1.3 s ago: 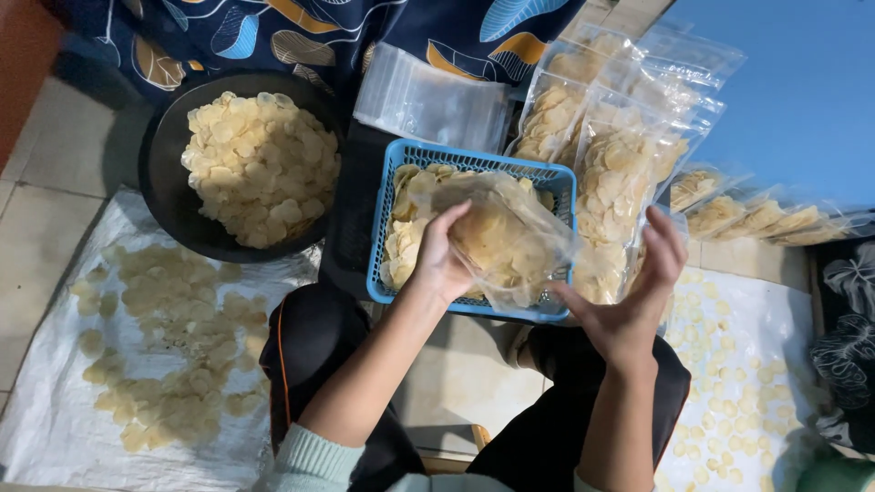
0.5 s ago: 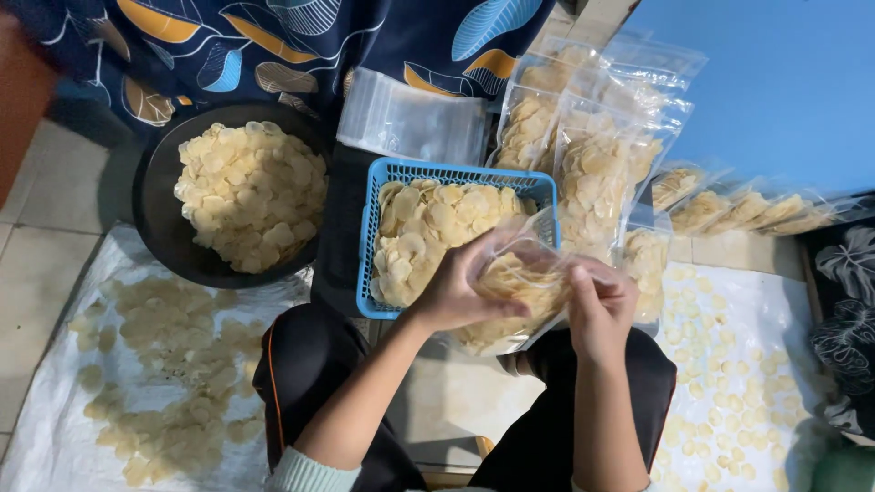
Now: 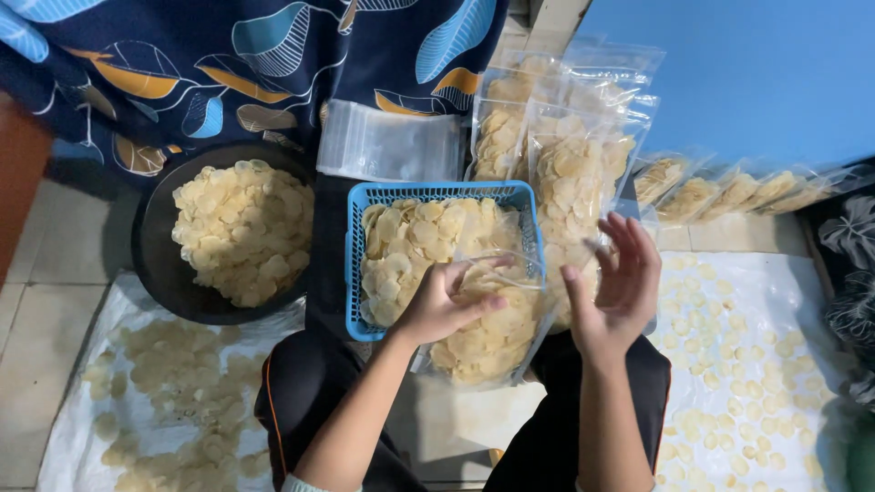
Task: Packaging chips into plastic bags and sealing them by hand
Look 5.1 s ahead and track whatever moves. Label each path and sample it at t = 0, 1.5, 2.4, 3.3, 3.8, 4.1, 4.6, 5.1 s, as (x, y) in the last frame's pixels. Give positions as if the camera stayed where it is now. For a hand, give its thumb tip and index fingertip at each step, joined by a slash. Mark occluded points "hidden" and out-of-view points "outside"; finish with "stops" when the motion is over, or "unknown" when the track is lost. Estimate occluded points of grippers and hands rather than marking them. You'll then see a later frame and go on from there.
clear zip bag filled with chips: (488, 323) (457, 377) (481, 315) (468, 297) (470, 295) (469, 291) (470, 289) (478, 283)
left hand: (506, 310)/(505, 282) (478, 312)/(487, 333) (493, 282)/(497, 258) (482, 272)/(479, 259) (480, 268)/(477, 260) stops
right hand: (559, 265)/(633, 220) (539, 349)/(531, 348) (508, 281)/(553, 216) (493, 271)/(515, 240) (496, 267)/(505, 258) (495, 265)/(512, 256) (491, 264)/(511, 236) (497, 267)/(521, 240)

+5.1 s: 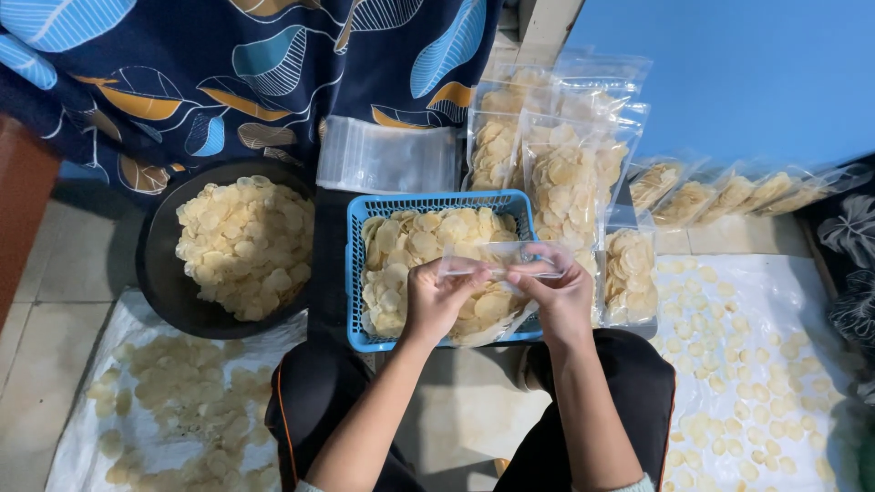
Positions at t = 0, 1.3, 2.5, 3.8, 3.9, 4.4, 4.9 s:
clear zip bag filled with chips: (488, 294) (488, 291) (484, 284) (485, 283) (490, 284) (505, 301) (613, 259)
left hand: (489, 273)/(485, 268) (504, 272)/(481, 250) (481, 263)/(472, 257) (479, 264)/(472, 262) (476, 254)/(481, 255) (477, 229)/(495, 244) (473, 253)/(472, 242)
right hand: (507, 278)/(528, 251) (510, 272)/(529, 250) (528, 255)/(529, 261) (518, 259)/(512, 259) (527, 257)/(523, 264) (539, 270)/(534, 254) (598, 290)/(623, 270)

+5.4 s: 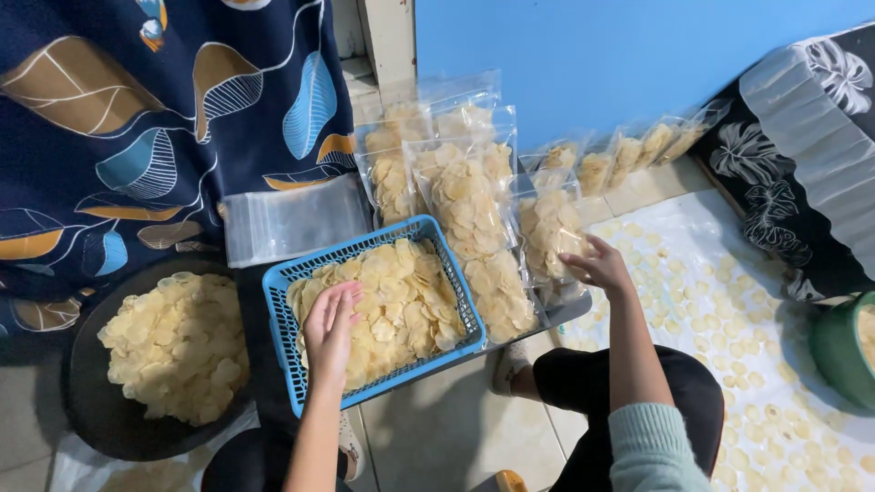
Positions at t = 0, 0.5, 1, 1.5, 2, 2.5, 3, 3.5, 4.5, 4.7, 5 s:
clear zip bag filled with chips: (552, 232) (545, 234) (554, 233) (546, 232) (546, 244) (542, 252) stops
empty clear zip bag: hidden hidden hidden hidden hidden hidden (318, 219) (308, 218) (397, 234) (370, 241) (349, 265)
left hand: (348, 292)/(353, 282) (344, 292)/(349, 283) (336, 295)/(342, 286) (336, 294)/(341, 284) (340, 293)/(344, 283) (275, 300)/(284, 291) (235, 305)/(252, 292) (251, 295)/(270, 286) (333, 288)/(331, 275) (350, 290)/(345, 280) (366, 291)/(359, 286)
right hand: (560, 259)/(580, 237) (560, 261)/(584, 223) (547, 239)/(580, 220) (524, 266)/(563, 218) (514, 281)/(554, 237) (429, 261)/(443, 228) (372, 230)/(393, 204) (373, 192)/(370, 194) (475, 235)/(492, 190) (395, 279)/(399, 250) (360, 319)/(360, 280)

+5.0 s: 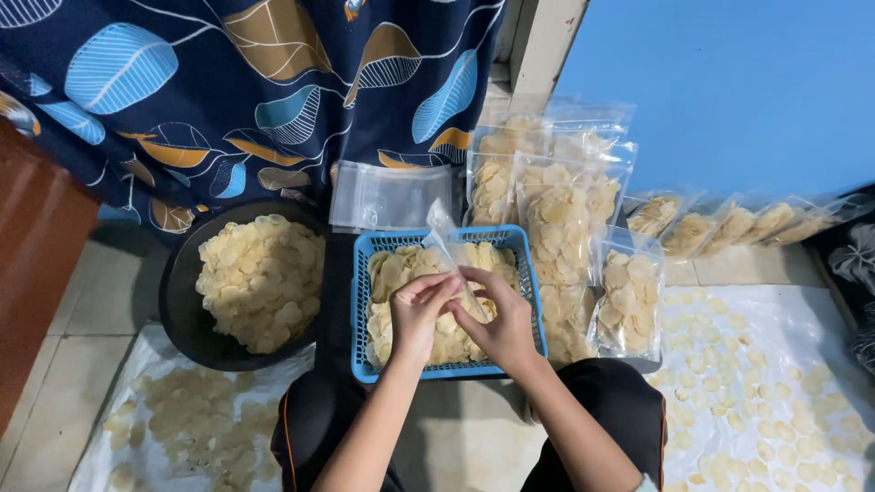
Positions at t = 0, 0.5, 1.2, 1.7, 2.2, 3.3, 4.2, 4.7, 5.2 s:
empty clear zip bag: (451, 253) (435, 261) (412, 264) (479, 248) (485, 252) (476, 235) (465, 317) (464, 326) (448, 316)
left hand: (456, 281)/(450, 274) (454, 284)/(449, 275) (463, 299)/(462, 308) (440, 300)/(444, 267) (441, 299)/(451, 274) (464, 307)/(458, 264) (371, 282)/(410, 233) (384, 283)/(420, 236) (355, 284)/(384, 232)
right hand: (450, 305)/(462, 269) (460, 304)/(463, 274) (471, 293)/(459, 286) (449, 297)/(465, 273) (475, 293)/(466, 292) (479, 288)/(471, 297) (427, 329)/(428, 280) (435, 321)/(419, 268) (450, 301)/(431, 288)

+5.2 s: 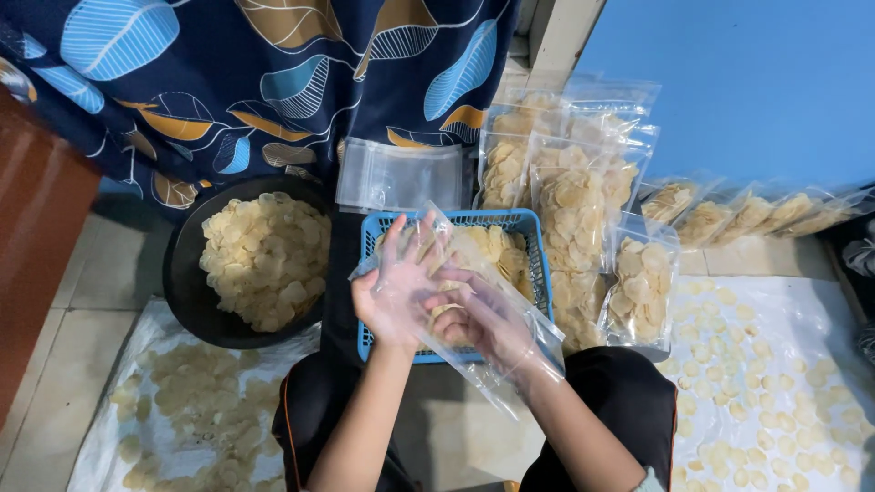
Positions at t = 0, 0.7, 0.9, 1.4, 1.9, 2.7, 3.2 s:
empty clear zip bag: (465, 303) (469, 304) (449, 290) (411, 246) (426, 231) (447, 243) (455, 247)
left hand: (371, 268)/(400, 215) (515, 370)/(544, 311) (511, 326)/(500, 261) (441, 274)/(380, 197) (461, 254)/(401, 183) (470, 274)/(424, 193) (469, 283)/(439, 195)
right hand: (468, 288)/(446, 274) (486, 307)/(484, 290) (480, 320)/(480, 314) (497, 292)/(493, 284) (521, 264)/(522, 262) (482, 302)/(492, 277) (516, 226)/(525, 210)

